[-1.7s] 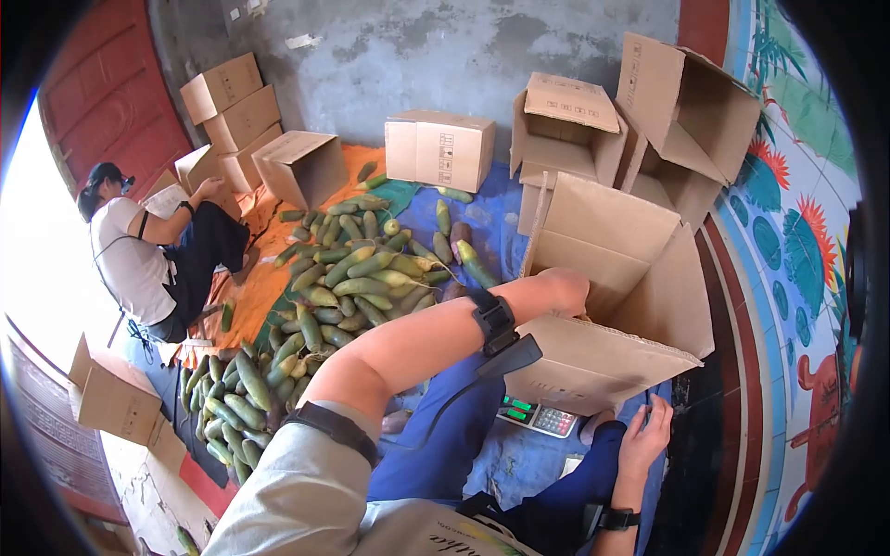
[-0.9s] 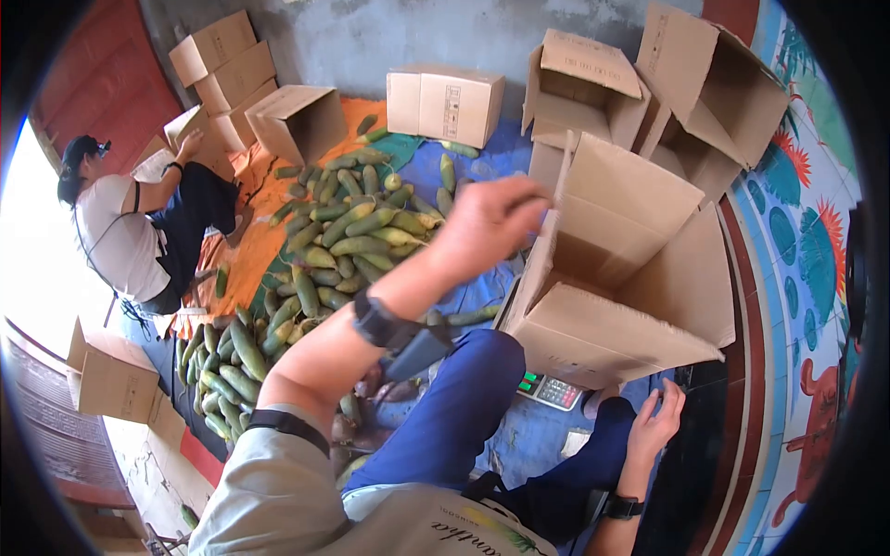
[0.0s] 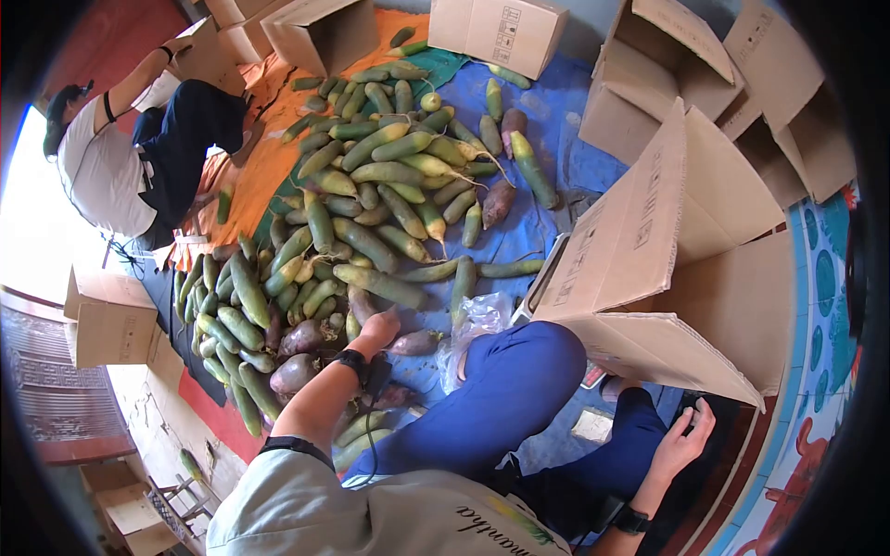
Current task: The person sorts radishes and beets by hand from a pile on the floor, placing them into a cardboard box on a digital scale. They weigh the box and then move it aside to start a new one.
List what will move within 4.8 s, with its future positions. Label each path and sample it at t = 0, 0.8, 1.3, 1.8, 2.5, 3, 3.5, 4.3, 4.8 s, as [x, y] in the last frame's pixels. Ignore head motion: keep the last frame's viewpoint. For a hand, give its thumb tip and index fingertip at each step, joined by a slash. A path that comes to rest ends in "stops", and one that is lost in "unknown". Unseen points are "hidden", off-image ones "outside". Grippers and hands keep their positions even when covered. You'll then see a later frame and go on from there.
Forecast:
short green and yellow radish: hidden hidden [313, 271] [310, 287] [407, 300] [792, 252] [831, 250] hidden hidden
left hand: [400, 321]/[397, 324] [321, 271]/[315, 263] [323, 272]/[323, 275] [321, 328]/[318, 328] [365, 264]/[364, 294] unknown
right hand: [693, 410]/[703, 400] [693, 409]/[701, 398] [696, 403]/[702, 394] [691, 402]/[695, 393] [690, 418]/[694, 412] [690, 431]/[695, 425] [692, 433]/[697, 427] [694, 423]/[697, 417] [696, 419]/[699, 413]

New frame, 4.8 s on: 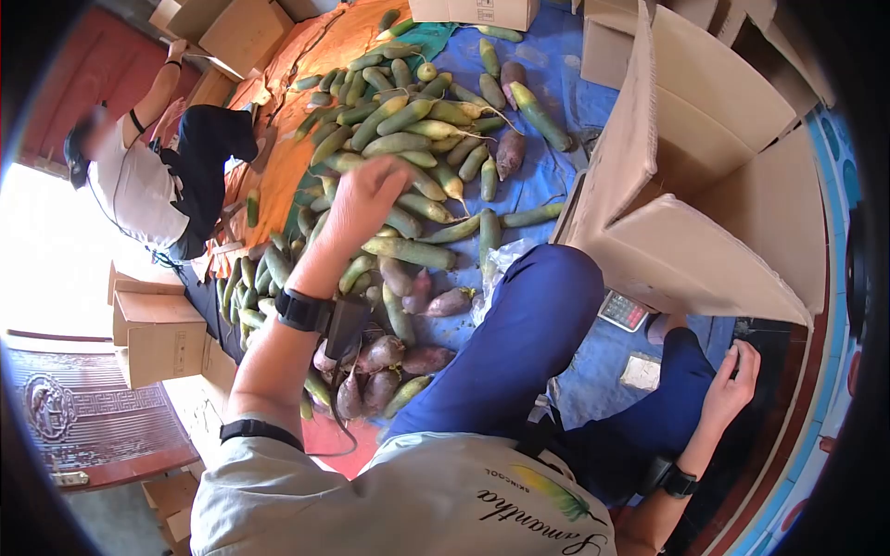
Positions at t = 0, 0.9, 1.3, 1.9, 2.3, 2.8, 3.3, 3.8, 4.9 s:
long thick green radish: [410, 253] [410, 253] [410, 253] [406, 254] [401, 257] [385, 237] outside [744, 166] hidden
left hand: [403, 176]/[405, 178] [413, 259]/[411, 245] [419, 258]/[417, 237] [438, 259]/[444, 248] [435, 267]/[443, 256] [397, 245]/[378, 208] outside [759, 196]/[752, 105] [438, 185]/[443, 177]
right hand: [737, 350]/[740, 342] [734, 343]/[736, 336] [737, 341]/[740, 334] [733, 350]/[741, 337] [733, 349]/[740, 337] [732, 342]/[735, 335] [737, 359]/[739, 353] [743, 368]/[748, 361] [728, 345]/[748, 323]

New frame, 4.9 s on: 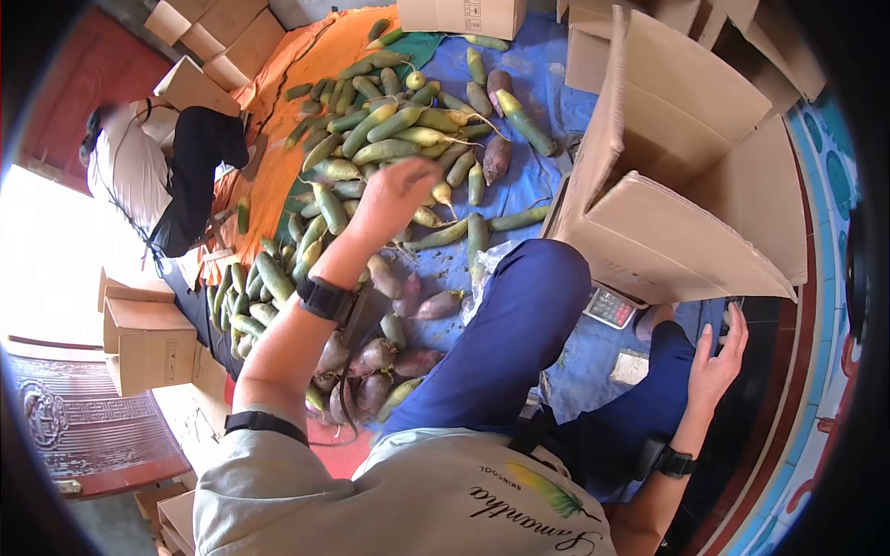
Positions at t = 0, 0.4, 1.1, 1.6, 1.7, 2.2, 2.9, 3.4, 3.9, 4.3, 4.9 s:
green radish with pale tapered tip: [392, 327] [392, 327] [385, 310] [386, 302] [384, 293] [395, 115] [721, 170] hidden hidden hidden hidden
left hand: [430, 181]/[435, 174] [376, 304]/[374, 305] [397, 330]/[391, 328] [395, 308]/[381, 306] [393, 300]/[379, 295] [419, 144]/[392, 111] [702, 192]/[694, 149] [639, 131]/[633, 120] [354, 286]/[357, 283] [391, 296]/[395, 295] [421, 288]/[420, 278]
right hand: [716, 327]/[734, 304] [713, 323]/[730, 298] [710, 329]/[720, 306] [706, 323]/[717, 299] [708, 325]/[719, 300] [716, 335]/[731, 315] [726, 344]/[741, 327] [725, 340]/[739, 322] [722, 337]/[736, 317] [717, 331]/[729, 311] [717, 333]/[728, 311]

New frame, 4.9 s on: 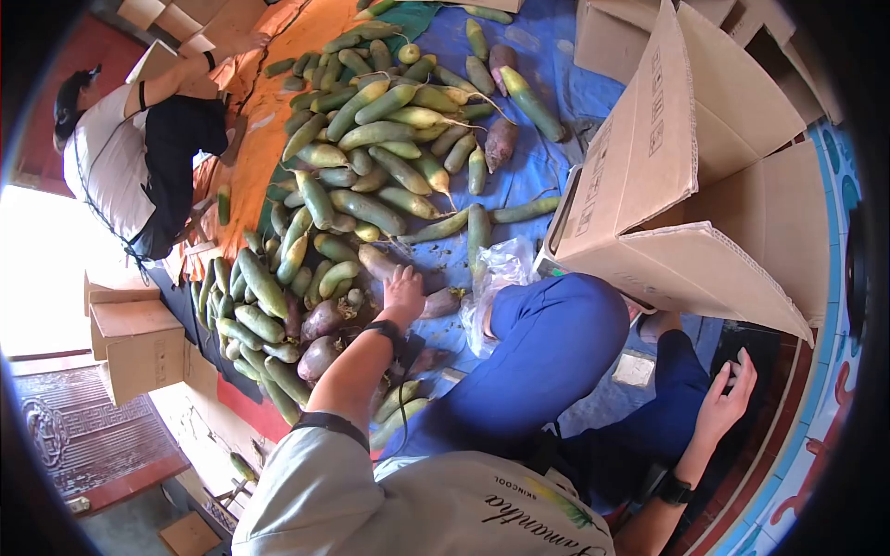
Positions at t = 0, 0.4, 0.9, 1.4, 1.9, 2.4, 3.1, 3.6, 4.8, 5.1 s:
long purple-brown radish: [380, 264] [378, 263] [371, 251] [405, 75] [771, 188] hidden hidden hidden hidden hidden
small reddish-purple beet: [405, 295] [405, 295] [405, 295] [405, 295] [405, 295] [405, 295] [405, 295] [406, 299] [383, 282] [383, 282]
small tapered purple beet: [439, 303] [439, 303] [439, 303] [439, 303] [439, 303] [439, 303] [439, 303] [439, 303] [437, 308] [386, 330]
left hand: [418, 290]/[417, 278] [403, 291]/[407, 274] [377, 253]/[367, 239] [300, 130]/[320, 93] [786, 160]/[767, 118] [702, 170]/[702, 152] [388, 305]/[390, 302] [415, 305]/[420, 282] [445, 321]/[448, 313] [421, 339]/[423, 331]
right hand: [731, 367]/[745, 348] [730, 365]/[743, 345] [731, 364]/[742, 345] [733, 369]/[744, 355] [736, 380]/[746, 368] [738, 377]/[746, 366] [732, 371]/[739, 360] [728, 367]/[734, 356] unknown

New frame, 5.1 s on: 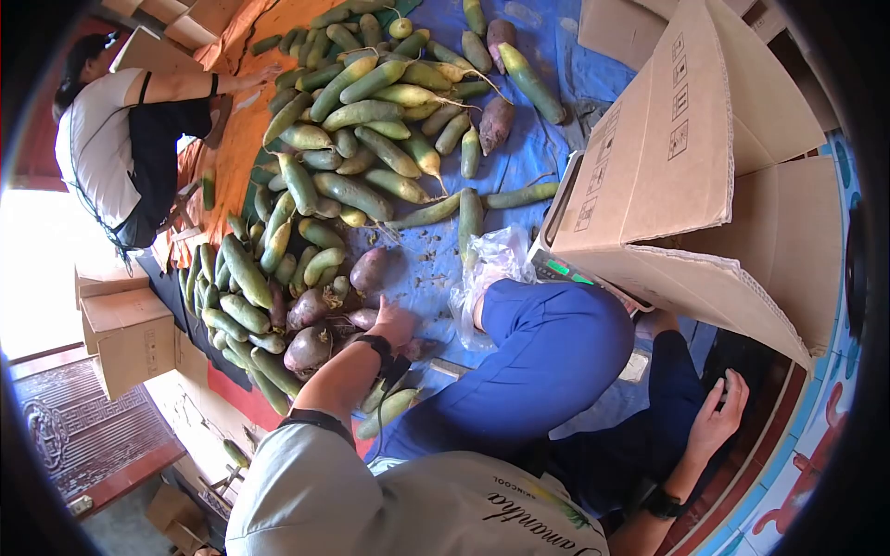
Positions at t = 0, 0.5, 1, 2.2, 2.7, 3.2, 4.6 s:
slim dark green radish: [470, 222] [470, 222] [470, 220] [823, 276] hidden hidden hidden
long dark green radish: [277, 373] [277, 373] [277, 373] [277, 373] [277, 373] [277, 373] [204, 344]
left hand: [408, 331]/[411, 321] [456, 257]/[449, 241] [484, 247]/[463, 243] [794, 255]/[819, 223] [727, 292]/[774, 273] [221, 341]/[218, 338] [213, 348]/[191, 340]
right hand: [726, 382]/[731, 370] [724, 383]/[731, 372] [729, 382]/[734, 371] [726, 397]/[733, 388] [731, 403]/[737, 395] [728, 396]/[733, 386] [693, 443]/[704, 422]

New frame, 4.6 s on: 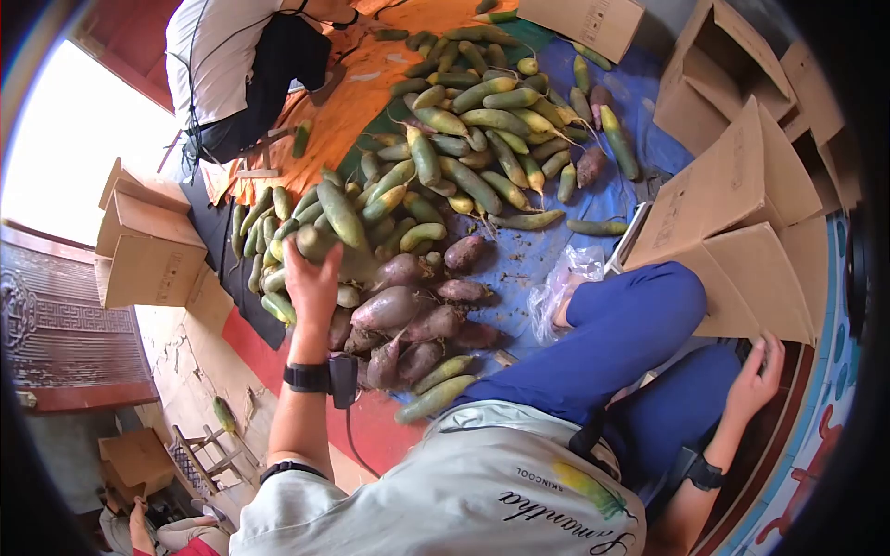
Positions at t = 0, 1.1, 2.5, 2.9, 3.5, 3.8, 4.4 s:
long dark green radish: [323, 246] [800, 257] hidden hidden hidden hidden hidden
large green radish with yellow tip: hidden hidden [306, 286] [330, 280] [704, 376] [814, 331] [809, 296]
left hand: [338, 251]/[306, 237] [338, 288]/[338, 295] [305, 263]/[317, 266] [337, 283]/[338, 277] [649, 403]/[657, 393] [551, 254]/[553, 244] [332, 290]/[330, 290]
right hand: [761, 342]/[763, 331] [816, 288]/[826, 279] unknown

